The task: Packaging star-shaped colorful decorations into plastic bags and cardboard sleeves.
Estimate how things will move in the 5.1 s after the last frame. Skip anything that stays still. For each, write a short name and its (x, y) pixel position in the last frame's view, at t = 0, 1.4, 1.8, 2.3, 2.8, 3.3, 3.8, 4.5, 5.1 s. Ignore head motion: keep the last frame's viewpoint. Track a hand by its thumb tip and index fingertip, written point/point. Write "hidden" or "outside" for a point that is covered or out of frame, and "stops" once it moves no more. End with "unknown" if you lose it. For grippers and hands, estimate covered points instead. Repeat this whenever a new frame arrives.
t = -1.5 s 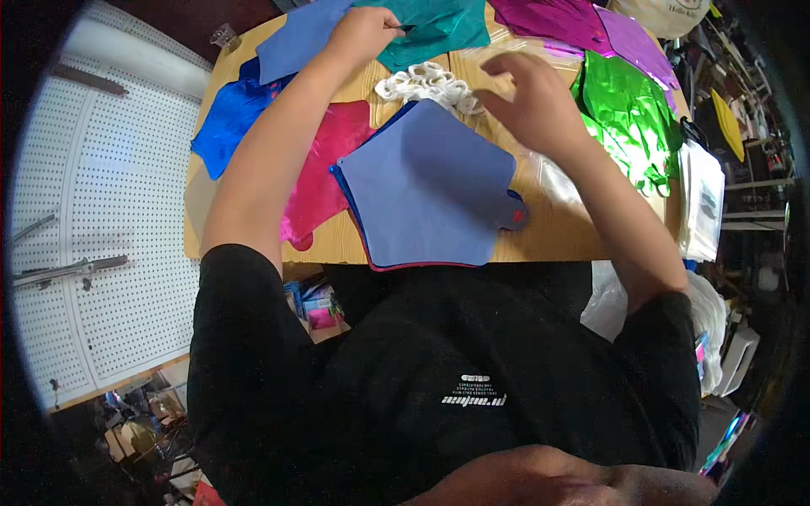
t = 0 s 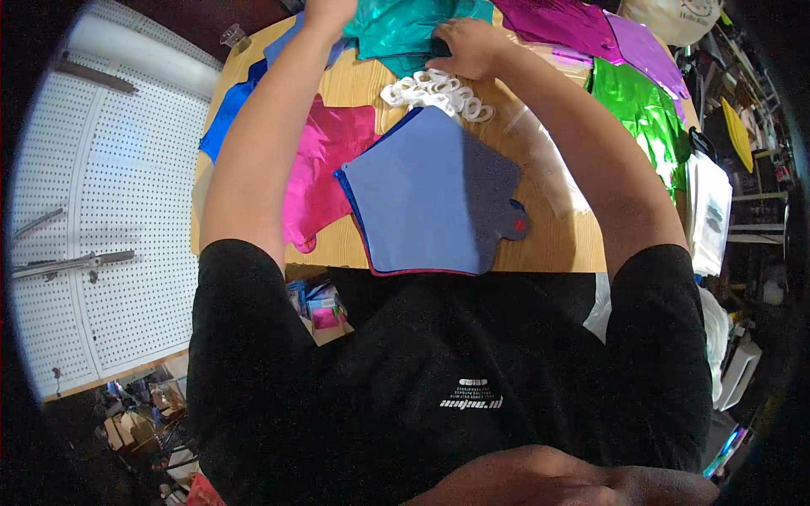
teal foil star balloon: (405, 20) (424, 171) (426, 189) (437, 186) (435, 189) (447, 193) stops
magenta foil star balloon: (557, 22) (557, 22) (557, 22) (557, 22) (557, 22) (557, 22) (570, 35) (547, 27) (568, 26)
left hand: outside (405, 240)/(419, 230) (413, 266)/(419, 262) (381, 234)/(391, 228) (365, 222)/(387, 210) (543, 31)/(551, 17) (540, 36)/(540, 30) outside (553, 30)/(535, 22)
right hand: (432, 62)/(442, 35) (504, 137)/(500, 111) (493, 172)/(507, 130) (507, 228)/(507, 207) (498, 242)/(500, 216) (542, 236)/(569, 193) (593, 163)/(605, 144) (579, 53)/(591, 50) (575, 54)/(588, 47)

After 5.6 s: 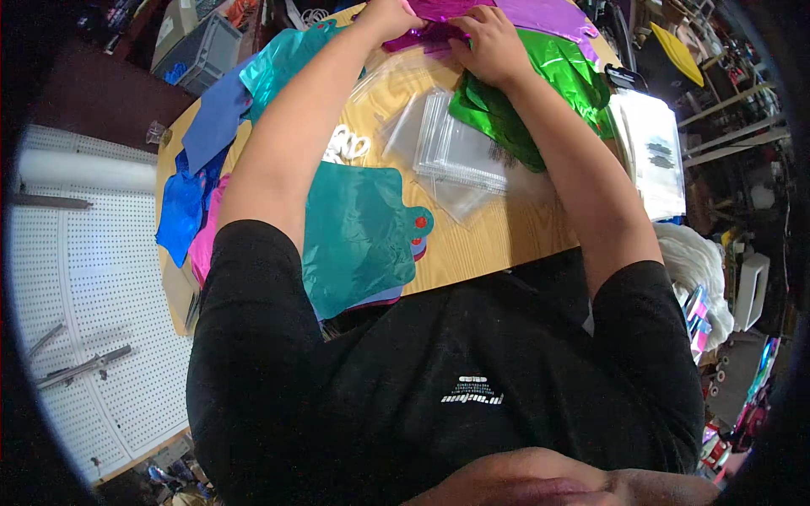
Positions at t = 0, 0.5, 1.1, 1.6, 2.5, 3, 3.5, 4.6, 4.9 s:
magenta foil star balloon: (437, 18) (442, 22) (415, 16) (400, 64) (363, 216) (338, 218) (360, 236) stops
purple foil star balloon: (549, 16) (549, 16) (549, 16) (549, 16) (549, 16) (549, 16) (549, 16) (570, 29) (562, 26)
left hand: (423, 26)/(414, 25) (430, 29)/(421, 22) outside outside (350, 291)/(353, 282) (349, 306)/(326, 282) (360, 227)/(352, 202) (549, 19)/(551, 19) (547, 12)/(548, 8)
right hand: (458, 41)/(455, 16) (448, 48)/(454, 22) (454, 41)/(476, 23) (442, 44)/(469, 21) (405, 168)/(403, 165) (392, 215)/(383, 169) (408, 219)/(422, 167) (597, 77)/(604, 66) (582, 39)/(585, 30)

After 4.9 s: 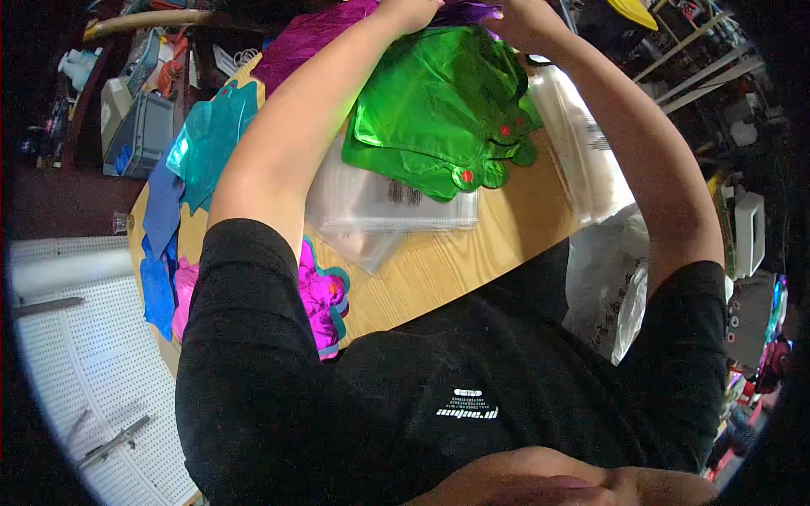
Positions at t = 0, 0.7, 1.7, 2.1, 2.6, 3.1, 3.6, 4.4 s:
purple foil star balloon: (463, 13) (451, 2) (290, 238) (238, 343) (266, 317) (273, 314) (301, 314) (301, 314)
green foil star balloon: (433, 108) (433, 108) (433, 108) (433, 108) (433, 108) (433, 108) (433, 108) (448, 137)
left hand: (445, 1)/outside outside (266, 247)/(225, 186) (211, 343)/(195, 333) (257, 357)/(254, 347) (239, 361)/(247, 333) (383, 168)/(405, 136) (407, 149)/(403, 142)
right hand: (484, 21)/(488, 9) (463, 19)/(467, 3) (312, 213)/(274, 210) (248, 326)/(213, 340) (327, 293)/(307, 298) (341, 299)/(314, 293) (446, 266)/(423, 249) (469, 195)/(473, 169)

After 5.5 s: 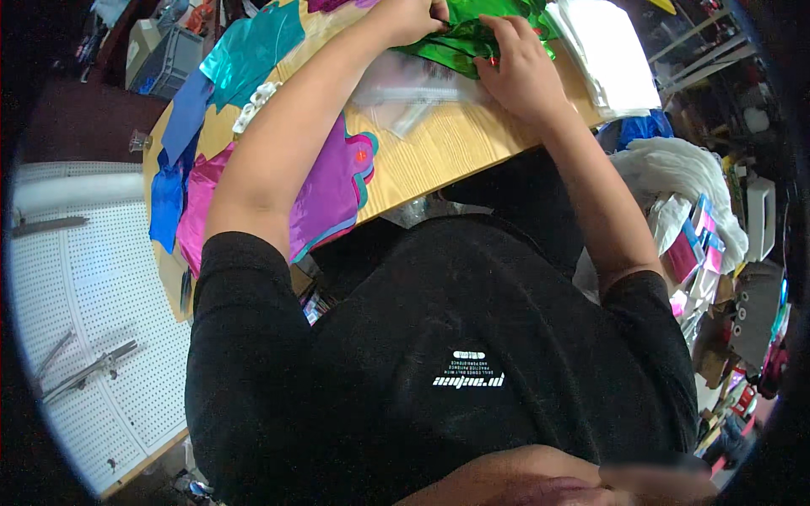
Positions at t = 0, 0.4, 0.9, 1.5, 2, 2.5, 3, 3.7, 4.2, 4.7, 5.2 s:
stack of colorful foil star balloons: (323, 194) (323, 194) (323, 194) (323, 194) (323, 194) (323, 194) (323, 194) (304, 181) (306, 177) (357, 179) (357, 178)
green foil star balloon: (468, 28) (478, 28) (478, 29) (485, 21) (435, 7) (356, 80) (257, 220) (246, 243) (265, 215) (247, 267) (226, 291)
left hand: (446, 24)/(443, 19) (460, 27)/(458, 24) (461, 33)/(454, 26) (466, 11)/(461, 10) outside outside (310, 211)/(309, 196) (343, 228)/(324, 201) (336, 225)/(331, 210) (307, 224)/(278, 195) (285, 187)/(272, 144)
right hand: (482, 55)/(488, 17) (482, 59)/(484, 24) (484, 56)/(484, 25) (481, 61)/(489, 33) (483, 60)/(498, 39) (480, 59)/(493, 35) (384, 200)/(354, 173) (374, 181)/(360, 151) (391, 149)/(400, 126) (395, 161)/(385, 112) (404, 162)/(379, 89)

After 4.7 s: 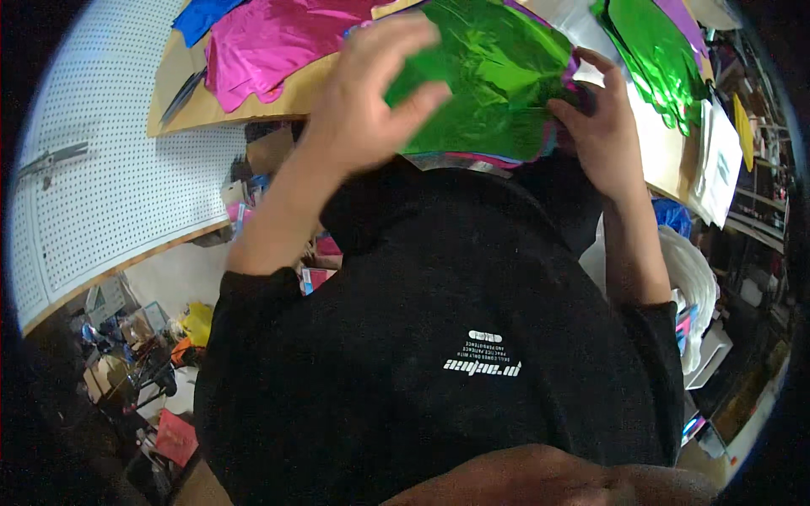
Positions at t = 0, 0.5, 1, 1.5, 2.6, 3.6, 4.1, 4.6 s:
stack of colorful foil star balloons: (478, 86) (496, 87) (470, 88) (478, 91) (470, 94) (463, 94) (478, 97) (479, 98)
green foil star balloon: (478, 80) (497, 83) (469, 85) (471, 89) (475, 90) (467, 93) stops
left hand: (438, 92)/(433, 37) (436, 37)/outside (378, 78)/(407, 13) (359, 65)/(384, 31) (392, 58)/(402, 27) (358, 69)/(371, 46) (356, 67)/(364, 53) (353, 66)/(362, 55)
right hand: (556, 102)/(573, 57) (595, 116)/(629, 51) (570, 116)/(581, 64) (583, 122)/(580, 74) (573, 110)/(578, 77) (581, 132)/(576, 97) (577, 137)/(577, 97) (577, 112)/(577, 90)

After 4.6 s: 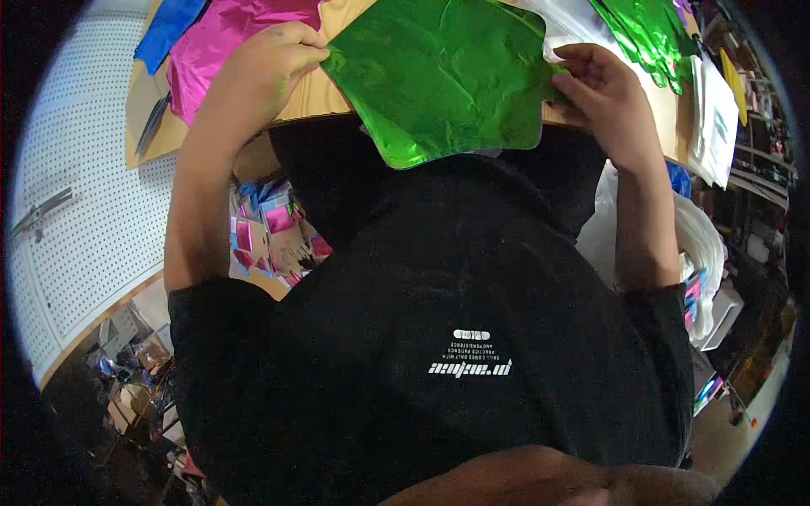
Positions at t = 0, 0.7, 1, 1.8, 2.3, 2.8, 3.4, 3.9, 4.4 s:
stack of colorful foil star balloons: (440, 78) (438, 65) (434, 65) (426, 75) (432, 79) (421, 75) (388, 63) (412, 56) (435, 60)
green foil star balloon: (440, 77) (438, 65) (434, 65) (428, 94) (434, 104) (395, 110) hidden hidden hidden
left hand: (312, 64)/(320, 51) (399, 6)/outside (397, 11)/(382, 13) (351, 19)/(367, 10) (357, 57)/(405, 31) (360, 55)/(399, 43) (380, 43)/(388, 48) (393, 47)/(379, 37) (421, 39)/outside
right hand: (558, 79)/(555, 55) (562, 70)/(566, 55) (549, 55)/(560, 20) (525, 48)/(507, 32) (524, 60)/(505, 45) (441, 131)/(390, 81) (443, 65)/(439, 48) (455, 43)/(468, 29) (453, 46)/(464, 27)

